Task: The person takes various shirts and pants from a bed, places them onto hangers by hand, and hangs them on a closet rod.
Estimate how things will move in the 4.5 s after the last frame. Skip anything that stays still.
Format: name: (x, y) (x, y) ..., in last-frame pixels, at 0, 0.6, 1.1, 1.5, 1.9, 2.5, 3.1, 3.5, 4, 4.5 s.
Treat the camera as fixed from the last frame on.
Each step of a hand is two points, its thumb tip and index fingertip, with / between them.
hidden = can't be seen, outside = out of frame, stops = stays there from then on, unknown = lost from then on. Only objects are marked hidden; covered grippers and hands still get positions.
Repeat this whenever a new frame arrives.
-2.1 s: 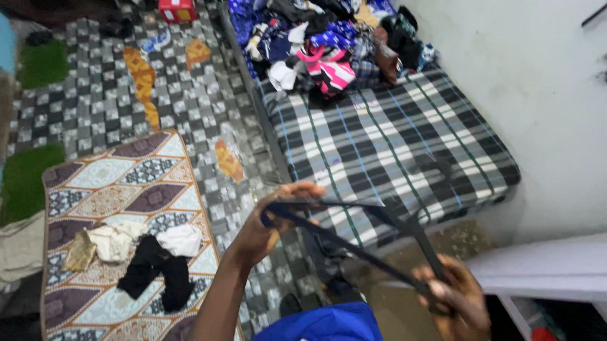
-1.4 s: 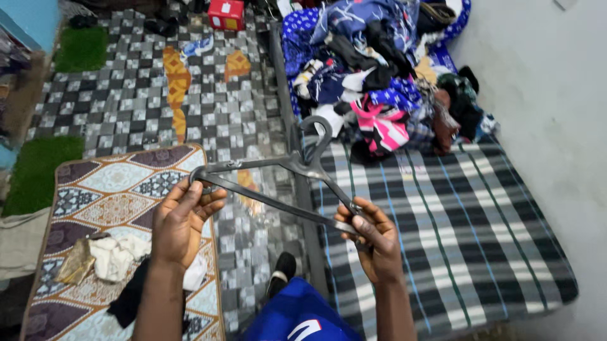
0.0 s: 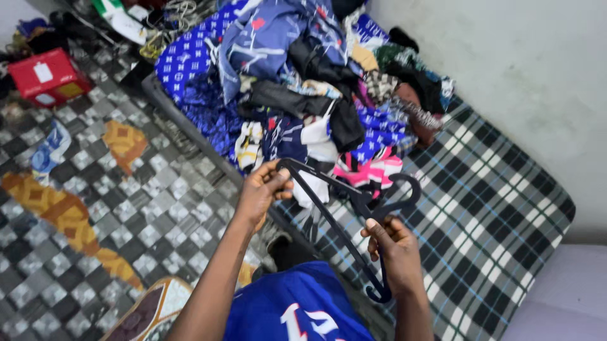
black plastic hanger: (346, 213) (419, 136) (391, 106) (386, 56) (380, 70) (364, 94) (382, 106) (399, 117) (378, 101) (353, 81)
tan PARIS t-shirt: (363, 57) (363, 57) (363, 57) (363, 57) (363, 57) (364, 66) (352, 58) (344, 96) (379, 111) (335, 121)
left hand: (285, 172)/(288, 164) (299, 98)/(294, 95) (333, 73)/(331, 78) (349, 57)/(348, 51) (323, 84)/(322, 86) (352, 74)/(350, 74) (327, 90)/(331, 94) (328, 88)/(337, 86) (322, 64)/(326, 67) (357, 66)/(372, 81)
right hand: (372, 224)/(374, 227) (402, 136)/(402, 137) (383, 100)/(382, 104) (378, 57)/(374, 64) (365, 77)/(363, 83) (343, 94)/(346, 99) (356, 111)/(356, 109) (364, 125)/(366, 116) (425, 126)/(434, 109) (344, 128)/(335, 120)

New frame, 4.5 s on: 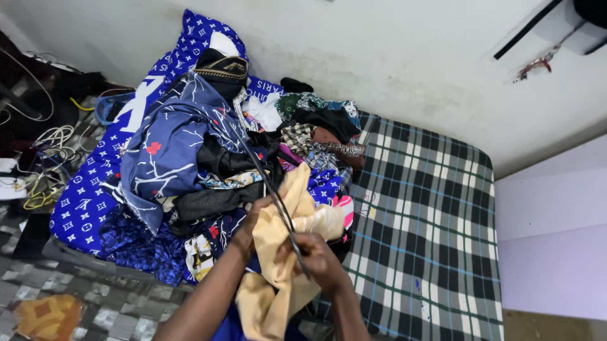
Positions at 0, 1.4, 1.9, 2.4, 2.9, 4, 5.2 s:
black plastic hanger: (280, 208) (315, 164) (306, 221) (310, 223) (312, 219) (344, 198) (298, 204)
tan PARIS t-shirt: (283, 251) (282, 193) (275, 202) (288, 210) (280, 203) (332, 172) (295, 187)
left hand: (276, 187)/(297, 193) (281, 189)/(288, 173) (257, 152)/(269, 162) (292, 167)/(295, 169) (276, 159)/(280, 164) (270, 229)/(280, 208) (252, 218)/(260, 205)
right hand: (297, 263)/(284, 259) (301, 178)/(306, 169) (318, 236)/(306, 228) (303, 233)/(299, 221) (309, 234)/(304, 225) (351, 188)/(341, 194) (292, 204)/(317, 204)

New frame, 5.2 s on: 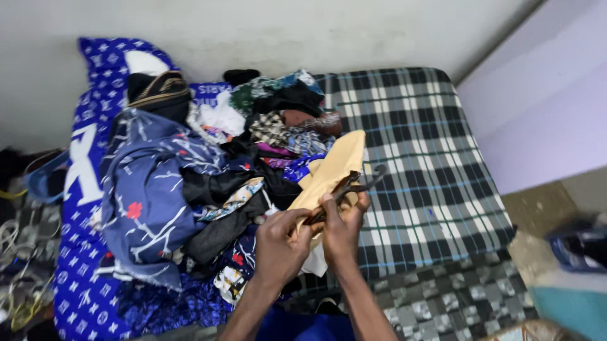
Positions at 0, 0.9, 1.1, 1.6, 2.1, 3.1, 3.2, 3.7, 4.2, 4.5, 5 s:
black plastic hanger: (340, 194) (537, 234) (570, 250) outside outside outside outside outside outside outside outside
tan PARIS t-shirt: (330, 180) (487, 269) (542, 312) outside outside outside outside outside outside outside outside
left hand: (306, 228)/(307, 212) (477, 265)/(457, 262) (568, 296)/(547, 278) outside outside outside outside outside outside outside outside
right hand: (331, 196)/(351, 185) (579, 266)/outside outside outside outside outside outside outside outside outside outside

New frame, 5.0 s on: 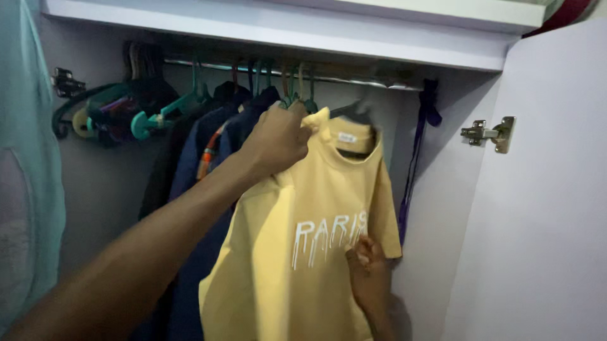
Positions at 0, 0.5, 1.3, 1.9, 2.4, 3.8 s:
black plastic hanger: (353, 114) (326, 77) (321, 103) hidden hidden hidden
tan PARIS t-shirt: (308, 237) (293, 209) (311, 202) (311, 202) hidden hidden
left hand: (307, 130)/(297, 122) (304, 85)/(295, 81) (279, 229)/(294, 202) outside unknown
right hand: (349, 248)/(362, 236) (350, 234)/(365, 223) (277, 320)/(280, 305) outside outside unknown

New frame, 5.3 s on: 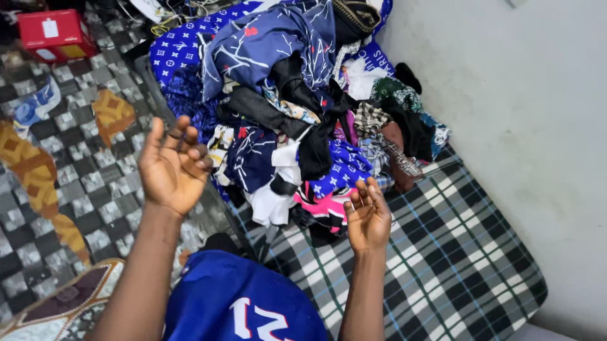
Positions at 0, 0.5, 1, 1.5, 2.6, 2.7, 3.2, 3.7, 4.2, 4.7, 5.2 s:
magenta garment: (348, 128) (348, 128) (348, 128) (335, 127) (278, 145) (275, 151) (218, 228) (168, 271) outside outside outside
left hand: (151, 124)/(182, 124) (217, 18)/(236, 29) (278, 81)/(271, 62) (271, 92)/(267, 72) (261, 134)/(278, 137) (249, 145)/(273, 144) (213, 213)/(233, 222) (171, 265)/(183, 273) outside outside outside
right hand: (375, 189)/(371, 180) (339, 126)/(346, 127) (320, 130)/(325, 134) (337, 114)/(343, 111) (245, 181)/(266, 170) (254, 185)/(279, 175) (211, 232)/(244, 228) (154, 326)/(180, 310) outside outside outside

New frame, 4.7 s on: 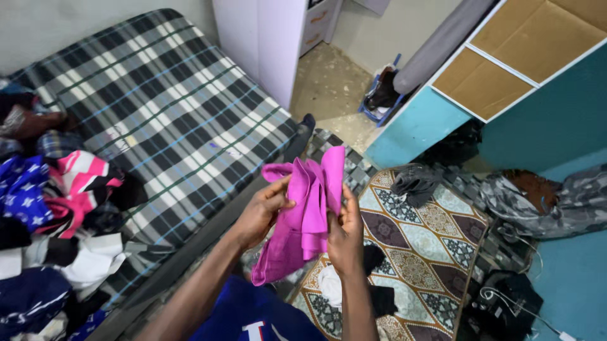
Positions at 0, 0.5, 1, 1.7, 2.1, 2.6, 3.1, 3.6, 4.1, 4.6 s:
magenta garment: (302, 213) (358, 135) (373, 59) outside outside outside outside outside outside outside
left hand: (294, 201)/(301, 169) (354, 132)/(365, 120) (368, 62)/(377, 52) outside outside outside outside outside outside outside
right hand: (324, 204)/(334, 182) (379, 129)/(370, 135) (387, 63)/(382, 66) outside outside outside outside outside outside outside

